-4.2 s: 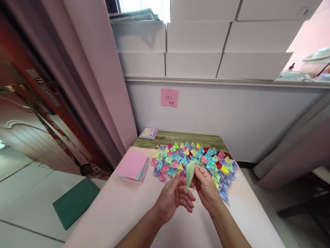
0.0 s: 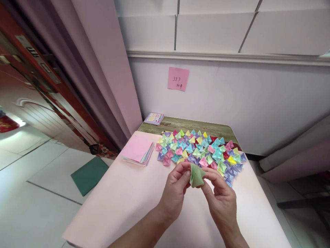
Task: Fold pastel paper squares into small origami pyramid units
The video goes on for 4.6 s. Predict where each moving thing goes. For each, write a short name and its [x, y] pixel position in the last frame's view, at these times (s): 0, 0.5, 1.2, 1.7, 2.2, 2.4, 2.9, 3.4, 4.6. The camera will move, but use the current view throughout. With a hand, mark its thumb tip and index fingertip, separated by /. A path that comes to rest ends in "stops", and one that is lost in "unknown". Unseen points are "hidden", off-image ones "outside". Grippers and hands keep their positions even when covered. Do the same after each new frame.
light green folded origami paper: [197, 176] [203, 180] [208, 187] [211, 190] [210, 186] [212, 187] [209, 180] [205, 179] [202, 177]
left hand: [192, 170]/[194, 169] [194, 180]/[198, 170] [196, 187]/[202, 175] [196, 184]/[203, 180] [196, 186]/[204, 184] [197, 187]/[206, 183] [198, 187]/[207, 188] [197, 182]/[200, 182] [203, 187]/[200, 194]
right hand: [200, 182]/[199, 177] [203, 182]/[203, 179] [204, 184]/[206, 184] [203, 185]/[206, 184] [200, 186]/[203, 184] [201, 185]/[203, 185] [201, 185]/[202, 183] [203, 183]/[201, 179] [201, 177]/[201, 182]

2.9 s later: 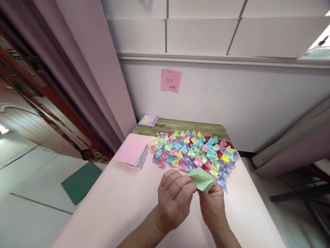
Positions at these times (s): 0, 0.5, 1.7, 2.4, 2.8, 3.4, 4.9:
light green folded origami paper: [201, 179] [198, 178] [195, 176] [192, 178] [193, 178] [188, 188] [183, 195]
left hand: [190, 187]/[199, 187] [189, 182]/[192, 182] [196, 187]/[193, 194] [194, 183]/[189, 191] [189, 179]/[196, 185] [184, 192]/[183, 198] [182, 197]/[183, 198]
right hand: [194, 185]/[195, 183] [196, 183]/[194, 179] [194, 177]/[194, 182] [192, 178]/[191, 177] [194, 181]/[194, 181] [188, 189]/[187, 186] [189, 199]/[187, 199]

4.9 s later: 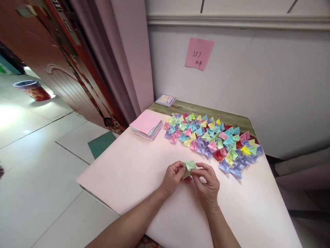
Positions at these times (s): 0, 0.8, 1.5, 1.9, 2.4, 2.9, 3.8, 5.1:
left hand: [188, 168]/[189, 171] [191, 172]/[190, 172] [192, 174]/[191, 172] [193, 177]/[189, 170] [192, 176]/[188, 168] [186, 169]/[190, 165] [190, 172]/[188, 167] [193, 175]/[186, 156]
right hand: [195, 173]/[193, 172] [195, 173]/[195, 167] [196, 173]/[196, 166] [195, 174]/[195, 172] [195, 176]/[193, 176] [197, 175]/[196, 174] [190, 174]/[191, 170] [192, 173]/[197, 164]

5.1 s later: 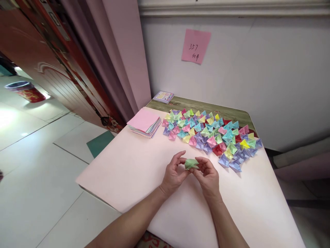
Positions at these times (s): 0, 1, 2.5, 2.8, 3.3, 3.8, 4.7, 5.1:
left hand: [192, 171]/[185, 152] [187, 168]/[181, 162] [192, 170]/[190, 166] [193, 171]/[187, 179] [193, 171]/[191, 180] [183, 156]/[182, 163] [190, 158]/[190, 160] [194, 167]/[193, 161]
right hand: [192, 168]/[197, 159] [192, 169]/[198, 159] [194, 167]/[195, 170] [192, 168]/[193, 167] [200, 162]/[197, 167] [197, 164]/[197, 167] [198, 166]/[197, 163] [198, 165]/[199, 161]

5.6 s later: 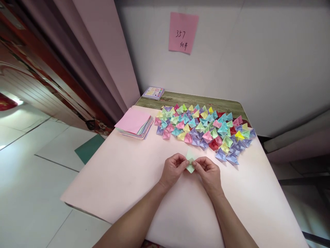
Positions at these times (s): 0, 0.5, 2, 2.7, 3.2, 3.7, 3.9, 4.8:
left hand: [190, 162]/[187, 164] [189, 159]/[187, 157] [190, 162]/[187, 154] [192, 167]/[191, 161] [193, 167]/[188, 157] [193, 168]/[188, 157] [192, 167]/[189, 158] [192, 166]/[189, 163]
right hand: [193, 163]/[195, 163] [194, 162]/[198, 159] [196, 161]/[198, 164] [197, 167]/[197, 156] [197, 165]/[197, 154] [197, 165]/[196, 158] [197, 165]/[196, 160] [195, 162]/[195, 163]

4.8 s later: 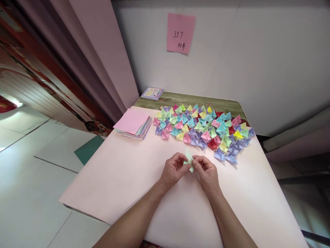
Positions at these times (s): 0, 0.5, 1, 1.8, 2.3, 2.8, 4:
left hand: [191, 166]/[187, 163] [190, 164]/[185, 155] [191, 163]/[187, 167] [189, 162]/[188, 162] [189, 162]/[189, 163] stops
right hand: [193, 162]/[194, 163] [191, 162]/[192, 162] [191, 162]/[192, 165] [193, 162]/[196, 160] [193, 163]/[194, 157] [194, 164]/[191, 161] [194, 163]/[193, 154]

